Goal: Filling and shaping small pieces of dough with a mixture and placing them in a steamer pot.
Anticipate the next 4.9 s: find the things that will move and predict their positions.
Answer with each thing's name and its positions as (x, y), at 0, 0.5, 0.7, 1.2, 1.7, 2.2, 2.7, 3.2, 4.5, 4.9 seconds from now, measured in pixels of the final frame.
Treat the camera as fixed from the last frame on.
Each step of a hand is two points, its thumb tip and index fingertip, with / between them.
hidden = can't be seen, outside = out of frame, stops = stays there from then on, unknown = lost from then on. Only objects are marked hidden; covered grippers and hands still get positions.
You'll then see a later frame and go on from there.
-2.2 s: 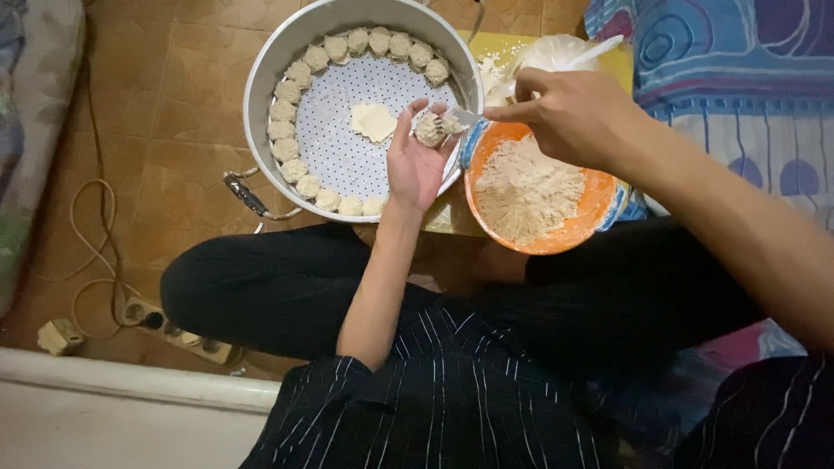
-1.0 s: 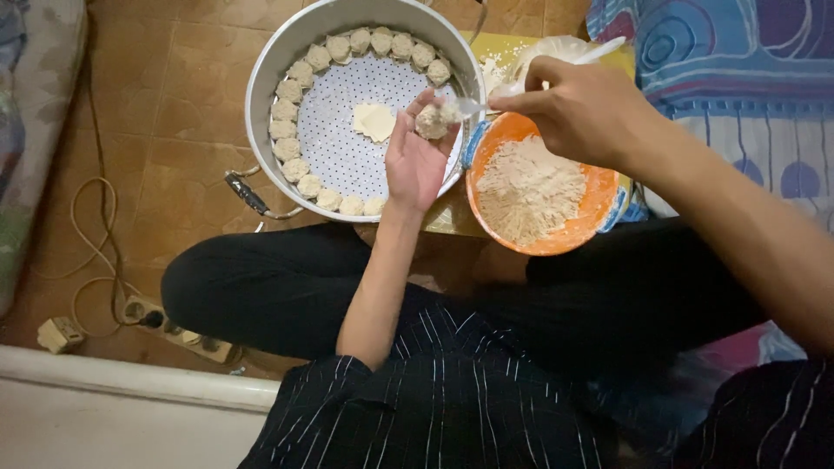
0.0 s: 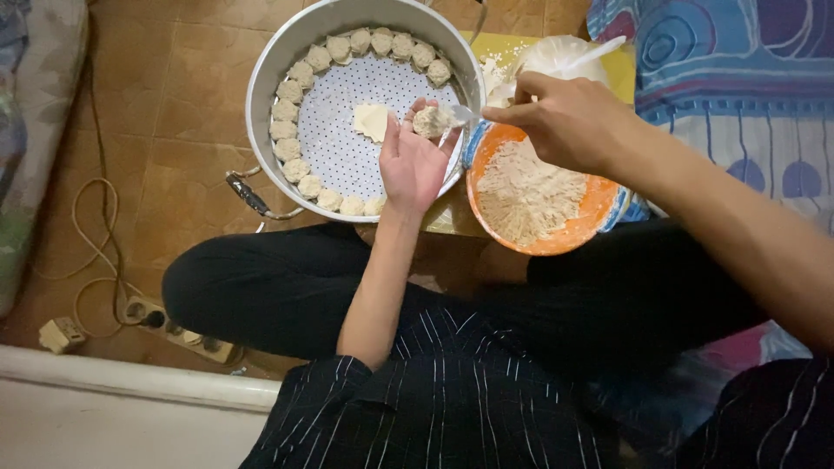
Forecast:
metal fork: (477, 116) (482, 117) (491, 108) (492, 117) (492, 110) (491, 115) (485, 106) (492, 105) (488, 112) (488, 103)
left hand: (390, 115)/(419, 99) (395, 113)/(427, 93) (418, 115)/(438, 92) (420, 116)/(447, 108) (418, 115)/(448, 110) (416, 115)/(450, 112) (409, 114)/(445, 103) (408, 114)/(449, 103) (401, 113)/(428, 98) (411, 113)/(435, 101)
right hand: (532, 122)/(486, 111) (535, 114)/(495, 110) (552, 107)/(509, 103) (550, 118)/(507, 110) (554, 111)/(506, 100) (549, 114)/(503, 111) (548, 116)/(503, 105) (555, 121)/(508, 102) (540, 117)/(504, 106) (546, 112)/(504, 95)

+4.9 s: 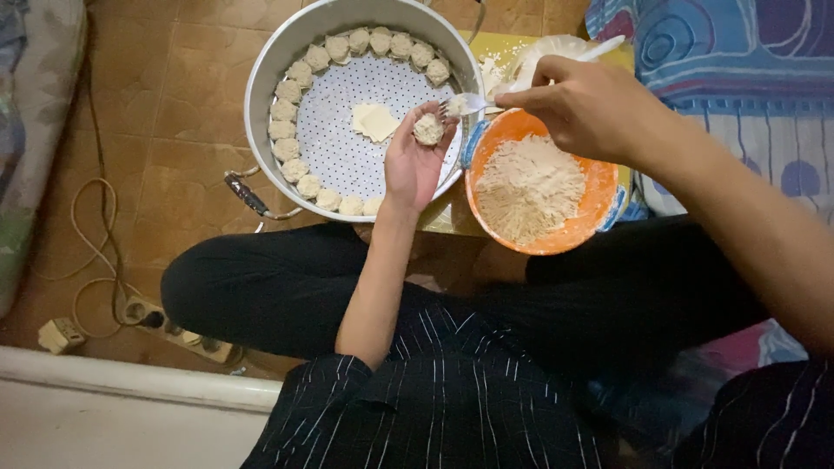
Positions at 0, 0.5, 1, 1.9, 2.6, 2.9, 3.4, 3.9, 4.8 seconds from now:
metal fork: (487, 103) (485, 108) (518, 46) (517, 70) stops
filled dumpling: (427, 129) (422, 123) (437, 99) (432, 105) (450, 91) stops
left hand: (410, 114)/(435, 102) (412, 101)/(431, 99) (440, 117)/(441, 87) (408, 119)/(412, 98) (437, 107)/(440, 93) (432, 107)/(436, 92) (431, 103)/(436, 84) (365, 112)/(372, 108) (372, 129)/(374, 120)
right hand: (545, 113)/(504, 95) (536, 118)/(499, 104) (568, 60)/(543, 45) (559, 77)/(534, 67) stops

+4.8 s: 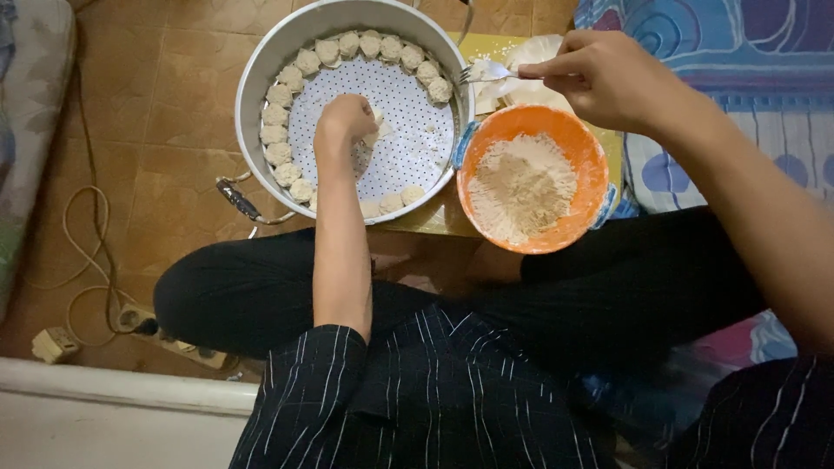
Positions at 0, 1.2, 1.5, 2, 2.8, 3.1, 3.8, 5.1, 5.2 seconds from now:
metal fork: (509, 73) (540, 138) (542, 141) (544, 138) (544, 134) (542, 135) (531, 128) (484, 109) (483, 108)
square dough wrapper: (375, 122) (417, 114) (422, 127) (440, 133) (449, 134) (449, 134) (448, 134) (434, 120) (432, 119)
left hand: (365, 132)/(367, 123) (414, 114)/(412, 84) (416, 123)/(418, 97) (432, 125)/(439, 103) (442, 132)/(448, 110) (444, 132)/(448, 110) (441, 131)/(446, 108) (431, 115)/(430, 85) (428, 114)/(427, 84)
right hand: (553, 80)/(525, 72) (584, 128)/(561, 127) (569, 135)/(563, 130) (570, 122)/(579, 118) (563, 124)/(568, 119) (558, 126)/(564, 123) (555, 121)/(566, 109) (527, 113)/(506, 107) (534, 109)/(508, 102)

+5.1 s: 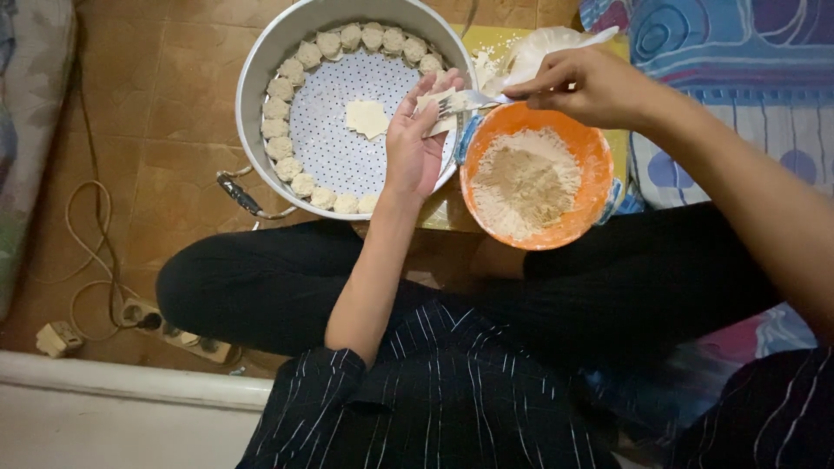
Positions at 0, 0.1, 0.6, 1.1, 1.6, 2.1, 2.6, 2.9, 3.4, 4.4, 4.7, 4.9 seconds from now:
metal fork: (489, 100) (488, 99) (486, 97) (493, 90) (553, 122) (540, 136) (533, 135) (531, 133) (544, 113) (491, 96) stops
square dough wrapper: (438, 112) (436, 111) (435, 111) (439, 109) (451, 118) (458, 125) (460, 126) (460, 126) (455, 126) (449, 114) (444, 113) (441, 113)
left hand: (435, 106)/(433, 76) (432, 105)/(430, 75) (433, 107)/(423, 70) (436, 115)/(424, 67) (444, 118)/(446, 91) (453, 126)/(463, 106) (455, 126)/(465, 105) (455, 125)/(465, 105) (450, 127)/(460, 100) (430, 107)/(453, 73) (446, 118)/(446, 73) (441, 112)/(441, 76)
right hand: (533, 104)/(511, 97) (541, 100)/(514, 93) (535, 101)/(509, 97) (544, 92)/(519, 84) (585, 116)/(587, 105) (563, 127)/(570, 124) (549, 128)/(555, 124) (545, 131)/(552, 124) (571, 111)/(577, 100) (537, 103)/(518, 99) stops

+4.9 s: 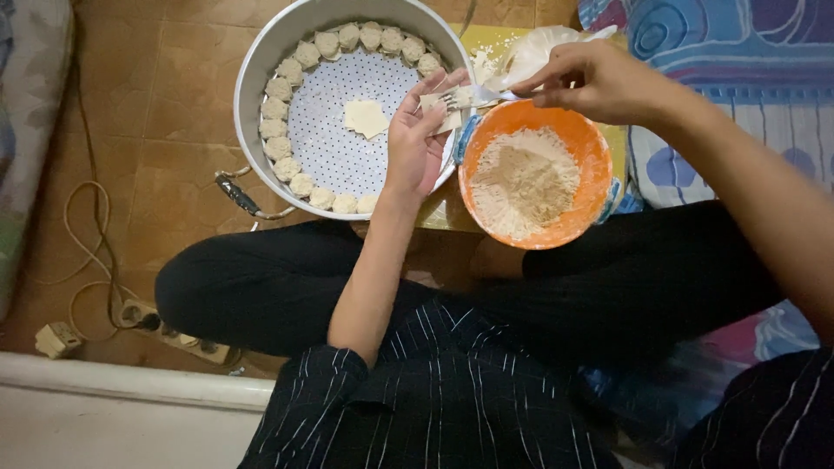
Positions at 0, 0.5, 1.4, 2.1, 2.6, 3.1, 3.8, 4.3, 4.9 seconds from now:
metal fork: (493, 95) (503, 76) (489, 93) (491, 93) (496, 88) (503, 78) (488, 90) stops
square dough wrapper: (440, 112) (422, 101) (435, 105) (434, 104) (429, 104) (421, 100) (427, 103) stops
left hand: (441, 111)/(440, 74) (425, 107)/(413, 66) (418, 100)/(434, 61) (428, 105)/(432, 63) (427, 103)/(431, 63) (415, 100)/(418, 62) (427, 102)/(429, 62) (433, 108)/(437, 70) (415, 100)/(430, 63)
right hand: (541, 104)/(522, 95) (547, 86)/(534, 75) (531, 98)/(511, 93) (540, 100)/(517, 92) (539, 100)/(522, 87) (545, 89)/(530, 78) (534, 97)/(513, 92) stops

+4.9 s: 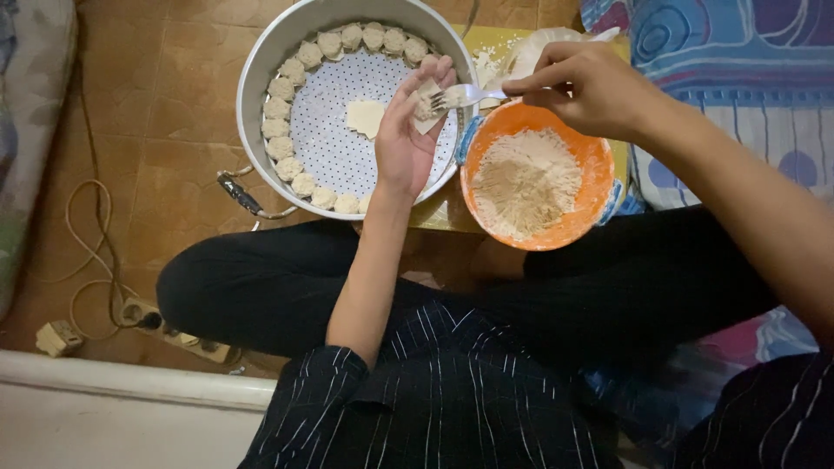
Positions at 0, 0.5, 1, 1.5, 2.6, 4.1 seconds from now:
metal fork: (486, 95) (538, 80) (539, 135) (529, 136) stops
square dough wrapper: (427, 106) (427, 114) (446, 128) (452, 131) stops
left hand: (415, 101)/(431, 64) (418, 106)/(427, 81) (445, 127)/(450, 96) (449, 130)/(460, 103) stops
right hand: (532, 96)/(511, 92) (568, 74)/(569, 67) (569, 126)/(577, 127) (552, 133)/(564, 130) (550, 130)/(547, 128) (543, 128)/(552, 123)

